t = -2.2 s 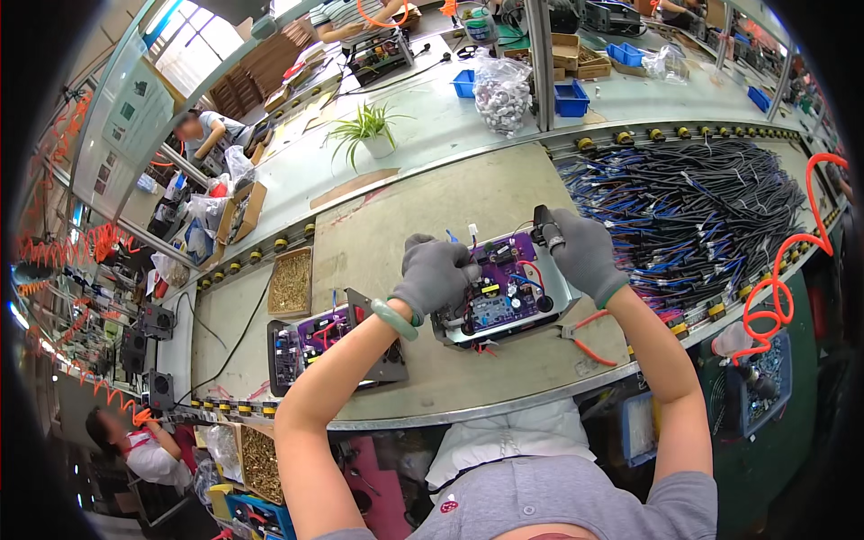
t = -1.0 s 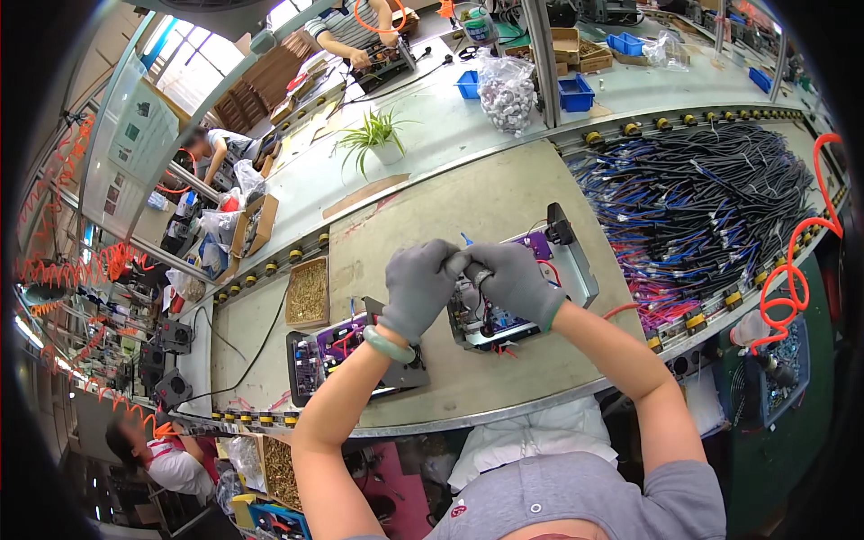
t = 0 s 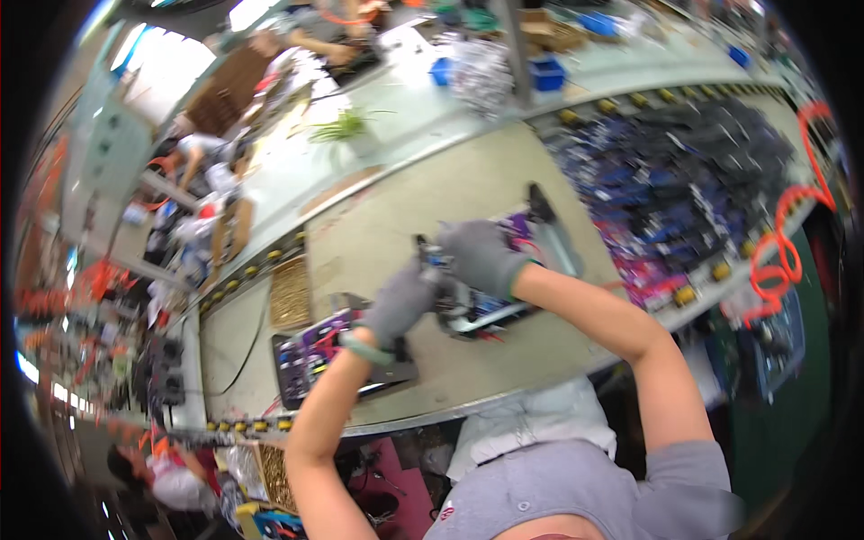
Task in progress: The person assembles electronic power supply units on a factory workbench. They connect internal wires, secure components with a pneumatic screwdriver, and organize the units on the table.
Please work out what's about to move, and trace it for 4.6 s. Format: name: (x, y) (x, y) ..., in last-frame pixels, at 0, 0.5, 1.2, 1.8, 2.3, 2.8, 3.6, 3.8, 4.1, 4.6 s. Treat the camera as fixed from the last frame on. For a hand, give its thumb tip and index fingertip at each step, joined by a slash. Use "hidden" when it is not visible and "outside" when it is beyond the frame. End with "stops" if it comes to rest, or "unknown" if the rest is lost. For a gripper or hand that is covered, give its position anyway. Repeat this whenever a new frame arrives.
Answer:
short red wire with purple terminals: hidden hidden hidden (633, 201) (519, 313) (539, 208) (529, 245) (518, 246) (519, 251) (507, 248)
left hand: (433, 268)/(428, 267) (423, 272)/(416, 269) (515, 398)/(517, 378) (546, 387)/(546, 367) (543, 316)/(544, 310) (482, 239)/(480, 235) (492, 251)/(489, 247) (496, 265)/(492, 260) stops
right hand: (447, 262)/(453, 254) (637, 235)/(636, 226) (612, 267)/(608, 257) (647, 216)/(648, 219) (546, 333)/(550, 322) (526, 227)/(524, 225) (528, 250)/(514, 247) (534, 244)/(527, 242) (533, 253)/(522, 250) (527, 250)/(521, 249)

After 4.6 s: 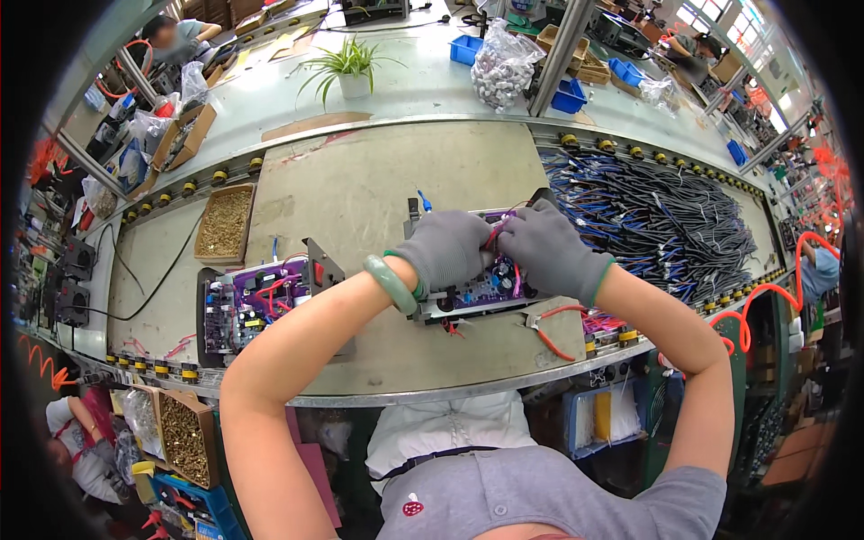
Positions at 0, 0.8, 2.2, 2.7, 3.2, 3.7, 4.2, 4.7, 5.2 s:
short red wire with purple terminals: (498, 243) (498, 209) (539, 208) (538, 212) (532, 216) (535, 219) (531, 212) (522, 221) (520, 219)
left hand: (489, 257)/(478, 253) (496, 240)/(490, 232) (533, 223)/(524, 215) (527, 221)/(523, 221) (522, 225)/(521, 222) (515, 226)/(513, 223) (524, 221)/(514, 221) (507, 225)/(500, 227) (509, 223)/(500, 224)
right hand: (516, 252)/(511, 248) (519, 238)/(521, 233) (547, 222)/(551, 217) (550, 228)/(547, 212) (551, 227)/(546, 215) (544, 226)/(546, 218) stops

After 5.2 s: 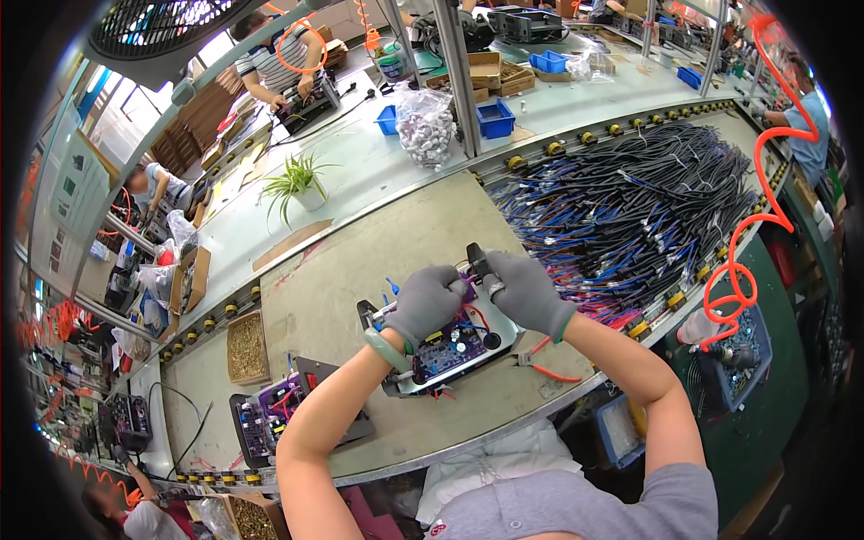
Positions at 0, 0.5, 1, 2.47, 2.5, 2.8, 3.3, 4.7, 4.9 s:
short red wire with purple terminals: (466, 277) (465, 281) (455, 295) stops
black power cable with blue lead: hidden hidden (649, 266) (530, 312) (531, 312) (532, 306) (551, 293) (512, 306) (511, 307)
left hand: (461, 283)/(456, 285) (455, 280)/(448, 282) (347, 380)/(358, 375) (505, 329)/(497, 323) (506, 327)/(498, 322) (505, 328)/(500, 324) (438, 310)/(436, 300) (469, 290)/(458, 290) (468, 294)/(461, 292)
right hand: (491, 278)/(489, 267) (481, 275)/(479, 262) (651, 291)/(645, 284) (539, 310)/(540, 302) (538, 311)/(539, 304) (530, 307)/(529, 299) (540, 339)/(545, 312) (496, 277)/(487, 257) (496, 277)/(488, 258)

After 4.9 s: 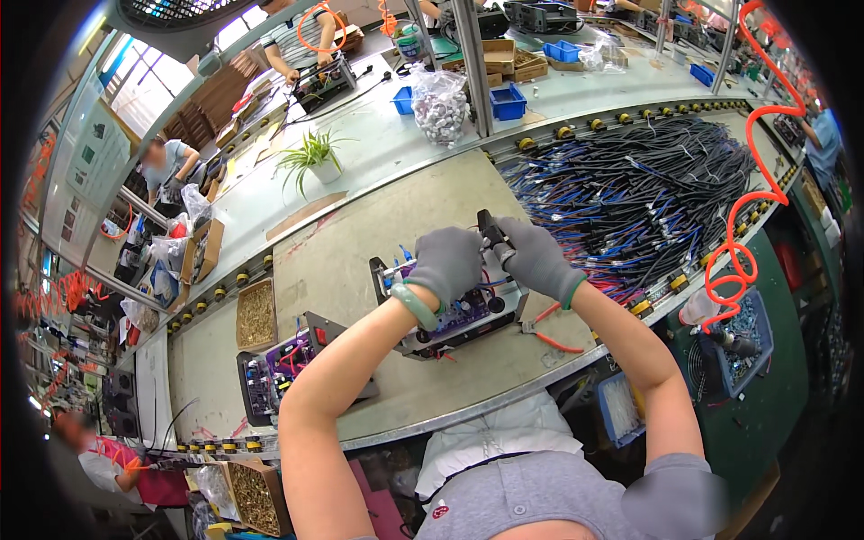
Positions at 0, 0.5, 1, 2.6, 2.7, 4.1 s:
black power cable with blue lead: (517, 281) (520, 277) (519, 279) (565, 291) stops
black power cable with blue lead: hidden hidden hidden (631, 270) (625, 267) (426, 345)
left hand: (475, 258)/(468, 257) (484, 252)/(470, 257) (481, 250)/(479, 252) (225, 389)/(234, 384) (249, 418)/(239, 402) (257, 385)/(252, 371)
right hand: (502, 243)/(494, 225) (502, 247)/(497, 229) (493, 244)/(492, 228) (634, 287)/(625, 279) (627, 286)/(618, 277) (400, 357)/(384, 341)

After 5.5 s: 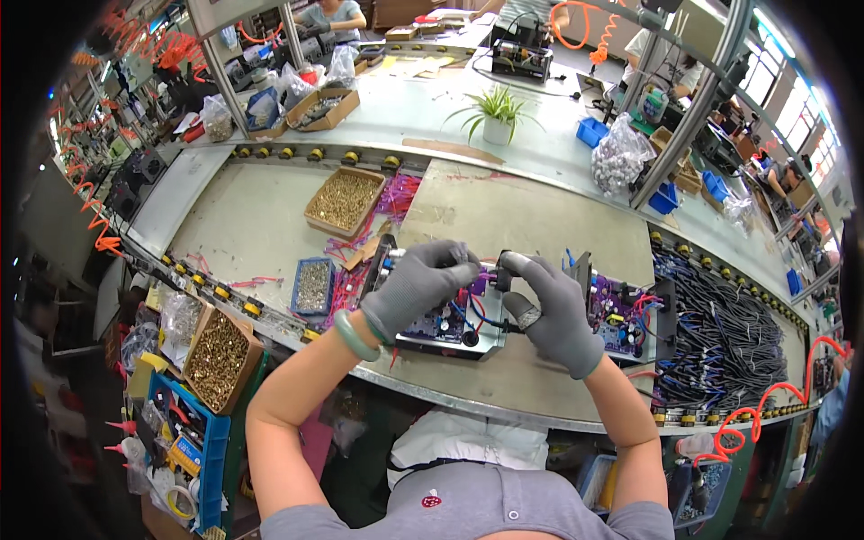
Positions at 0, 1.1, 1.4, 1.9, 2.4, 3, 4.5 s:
black power cable with blue lead: (527, 331) (542, 352) (542, 355) (532, 352) (544, 360) (523, 331) (544, 362)
left hand: (472, 269)/(476, 271) (470, 297)/(461, 291) (470, 294)/(460, 291) (473, 292)/(461, 290) (477, 291)/(469, 289) (494, 284)/(496, 278) (413, 300)/(410, 274)
right hand: (510, 297)/(510, 255) (496, 300)/(512, 269) (498, 301)/(515, 267) (499, 306)/(514, 269) (496, 301)/(514, 266) (503, 283)/(512, 273) (613, 408)/(622, 390)

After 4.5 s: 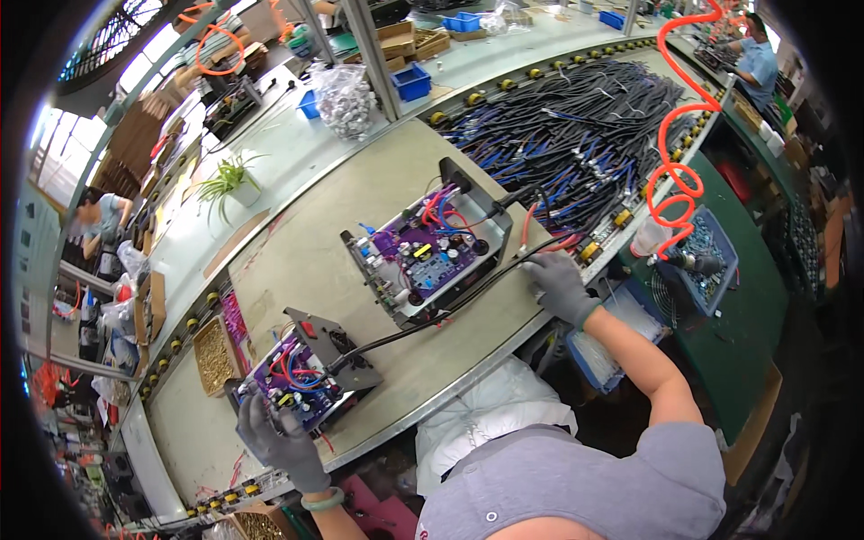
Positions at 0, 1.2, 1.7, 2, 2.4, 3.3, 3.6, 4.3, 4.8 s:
orange-handled cutting pliers: (537, 243) (537, 243) (537, 243) (537, 243) (543, 291) (558, 302) (489, 303) (480, 313) (422, 396)
left hand: (278, 410)/(256, 399) (453, 374)/(448, 360) (448, 357)/(440, 342) (471, 331)/(484, 318) (436, 320)/(454, 303) (445, 321)/(453, 316) (446, 325)/(454, 322) (458, 322)/(470, 328) (342, 447)/(344, 439)
right hand: (539, 288)/(528, 269) (549, 261)/(548, 244) (557, 277)/(548, 273) (553, 214)/(557, 203) (555, 304)/(523, 269) (585, 307)/(565, 285) (526, 308)/(495, 279) (504, 320)/(484, 295) (443, 388)/(411, 373)

